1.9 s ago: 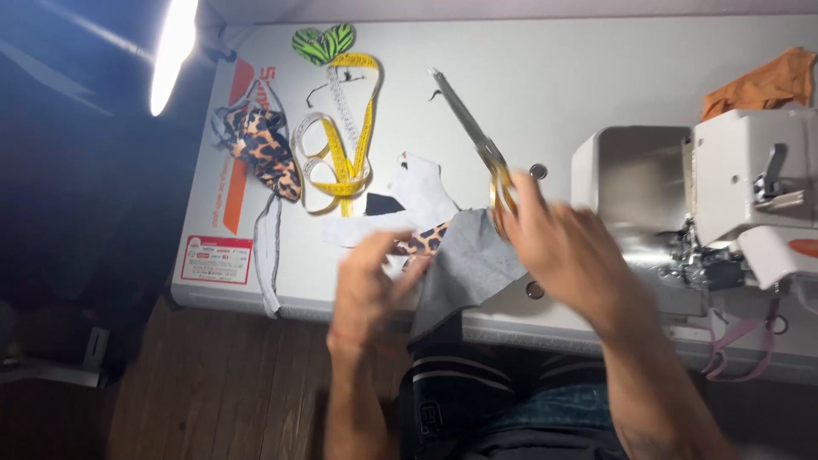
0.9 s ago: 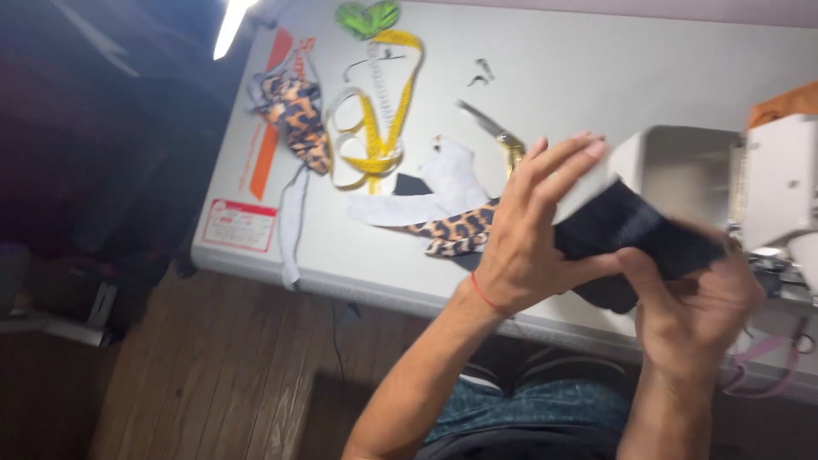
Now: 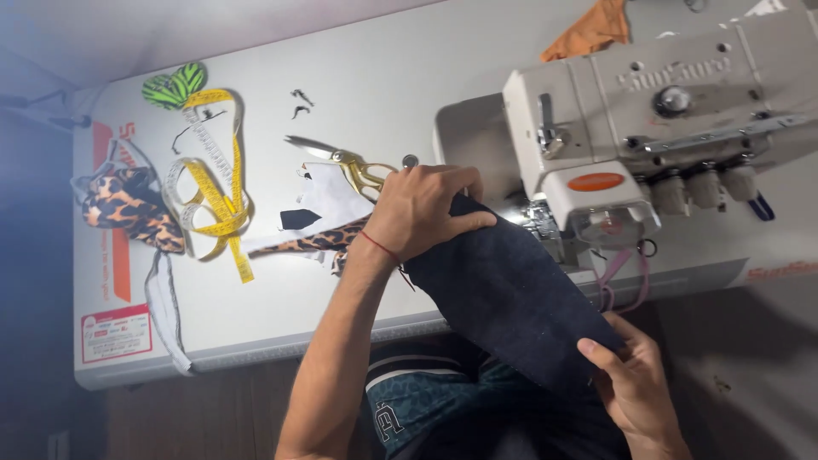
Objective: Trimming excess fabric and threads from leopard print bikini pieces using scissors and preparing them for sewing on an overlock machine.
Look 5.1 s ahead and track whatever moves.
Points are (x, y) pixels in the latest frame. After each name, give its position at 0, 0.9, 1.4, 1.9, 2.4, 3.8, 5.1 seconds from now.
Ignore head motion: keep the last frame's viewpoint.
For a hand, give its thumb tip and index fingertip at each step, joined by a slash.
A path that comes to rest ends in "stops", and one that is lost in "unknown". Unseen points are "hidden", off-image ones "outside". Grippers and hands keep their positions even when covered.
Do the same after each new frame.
black and leopard print bikini piece: (479, 275) (491, 256) (490, 243) (486, 245) (497, 240) (472, 204) (454, 172)
left hand: (495, 222)/(467, 199) (541, 247)/(523, 185) (535, 233)/(523, 178) (522, 231)/(522, 178) (553, 256)/(525, 173) (550, 238)/(516, 121) (544, 250)/(532, 126)
right hand: (582, 343)/(581, 335) (568, 350)/(555, 348) (552, 342)/(534, 332) (546, 341)/(529, 319) (547, 342)/(528, 322) (535, 293)/(534, 307) (472, 385)/(473, 379)

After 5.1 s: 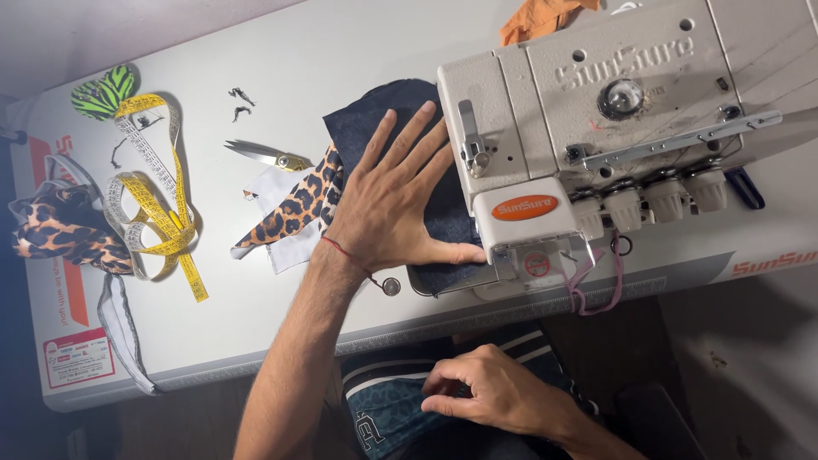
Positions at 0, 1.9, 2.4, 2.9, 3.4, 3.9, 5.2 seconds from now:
gold-handled scissors: (284, 160) (237, 172) (268, 162) (164, 245) (341, 412) (334, 364) (462, 422)
black and leopard print bikini piece: (383, 185) (347, 251) (387, 255) (348, 279) (359, 291) (358, 290) (360, 255)
left hand: (490, 267)/(469, 127) (416, 271)/(399, 283) (389, 281)/(387, 212) (353, 276)/(360, 256) (296, 286)/(292, 286) (303, 310)/(301, 317) (326, 207)/(320, 219)
right hand: (425, 408)/(429, 398) (294, 189)/(294, 199) (321, 170)/(320, 170) (256, 278)/(273, 250) (408, 443)/(382, 434) (404, 400)/(379, 393) outside

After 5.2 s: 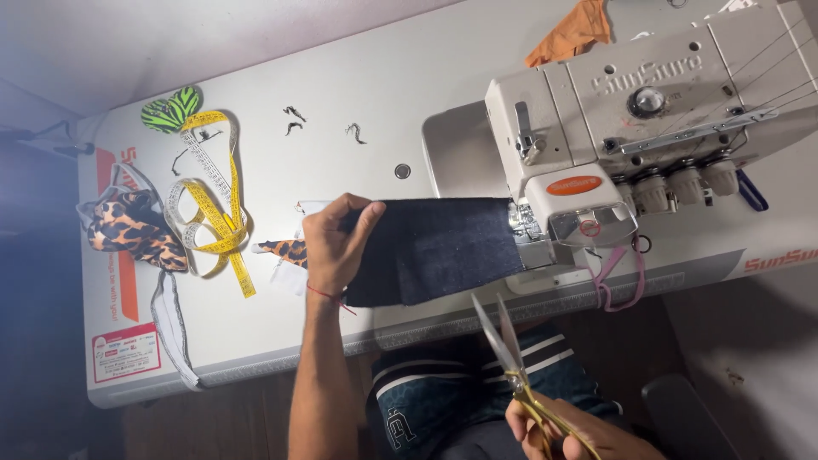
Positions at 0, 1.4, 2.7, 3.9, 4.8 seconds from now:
gold-handled scissors: (520, 383) (446, 335) outside stops
black and leopard print bikini piece: (409, 249) (329, 294) (283, 390) (192, 344) (226, 338)
left hand: (381, 204)/(374, 216) (272, 316)/(273, 319) (213, 456)/(229, 450) (196, 380)/(174, 356) (8, 411)/(76, 433)
right hand: (573, 435)/(517, 444) (492, 387)/(470, 358) (345, 362)/(320, 328) (212, 352)/(175, 322) (317, 302)/(300, 248)

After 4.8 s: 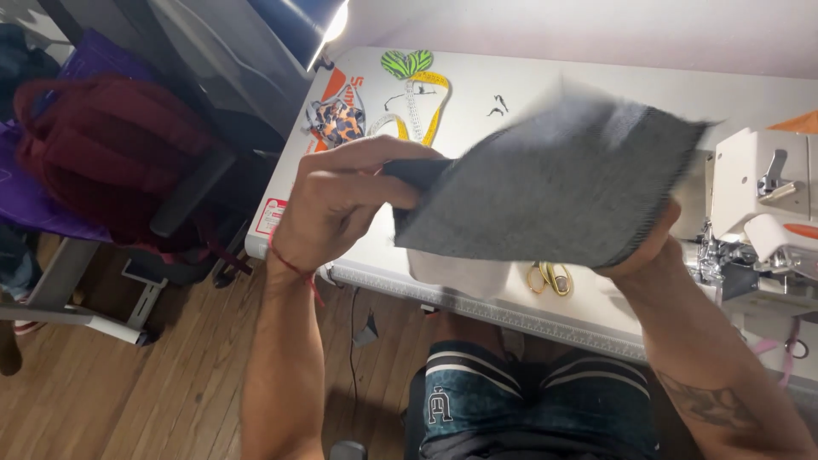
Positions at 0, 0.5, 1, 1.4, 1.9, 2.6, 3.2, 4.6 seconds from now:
black and leopard print bikini piece: (543, 192) (465, 185) (471, 207) (451, 215) (420, 220) (460, 239) (495, 261) (465, 269)
left hand: (391, 170)/(414, 206) (398, 144)/(424, 173) (449, 185)/(436, 155) (445, 167)/(454, 159) (415, 174)/(419, 161) (459, 208)/(461, 151) (429, 198)/(424, 208) (419, 266)/(421, 258)
right hand: (628, 194)/(594, 165) (511, 155)/(525, 136) (474, 165)/(486, 130) (471, 206)/(471, 167) (460, 209)/(488, 181) (479, 198)/(483, 188) (494, 223)/(489, 207) (506, 279)/(510, 270)

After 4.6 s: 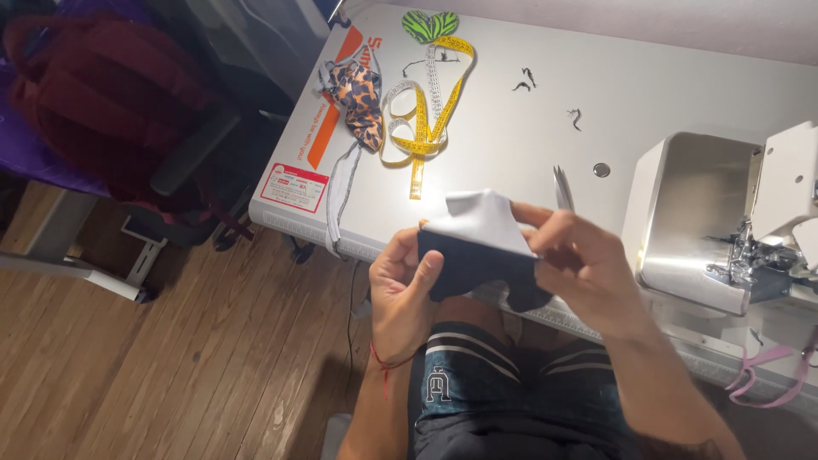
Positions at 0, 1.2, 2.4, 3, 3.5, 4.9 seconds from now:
black and leopard print bikini piece: (483, 253) (493, 315) (507, 337) (516, 342) (517, 331) (511, 317)
left hand: (433, 246)/(436, 238) (477, 297)/(473, 290) (507, 343)/(505, 330) (493, 353)/(486, 327) (516, 350)/(489, 317) (485, 321)/(484, 311)
right hand: (527, 266)/(532, 257) (567, 352)/(558, 309) (524, 338)/(517, 331) (575, 328)/(565, 323) (567, 344)/(552, 325) (558, 319)/(543, 306)

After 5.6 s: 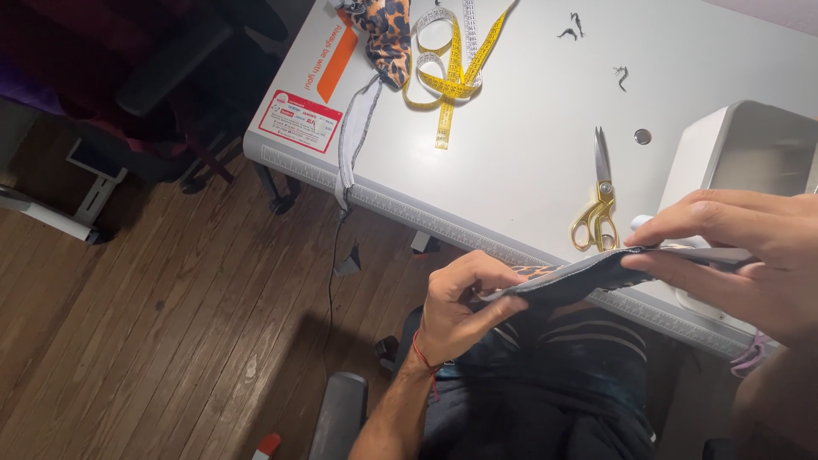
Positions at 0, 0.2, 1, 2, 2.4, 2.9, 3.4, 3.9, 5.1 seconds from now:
black and leopard print bikini piece: (575, 277) (576, 276) (585, 271) (579, 263) (533, 219) (490, 251) (499, 255) (576, 275) (548, 305)
left hand: (525, 302)/(519, 283) (525, 289)/(523, 283) (547, 300)/(515, 259) (515, 269)/(491, 256) (469, 184)/(462, 151) (532, 208)/(566, 180) (556, 228)/(607, 204) (571, 234)/(578, 206) (514, 254)/(488, 247)
right hand: (630, 261)/(633, 236) (625, 261)/(633, 239) (605, 237)/(628, 222) (611, 237)/(629, 212) (599, 169)/(604, 165) (550, 241)/(537, 238) (554, 278)/(552, 282) (622, 287)/(633, 276) (522, 377)/(538, 384)

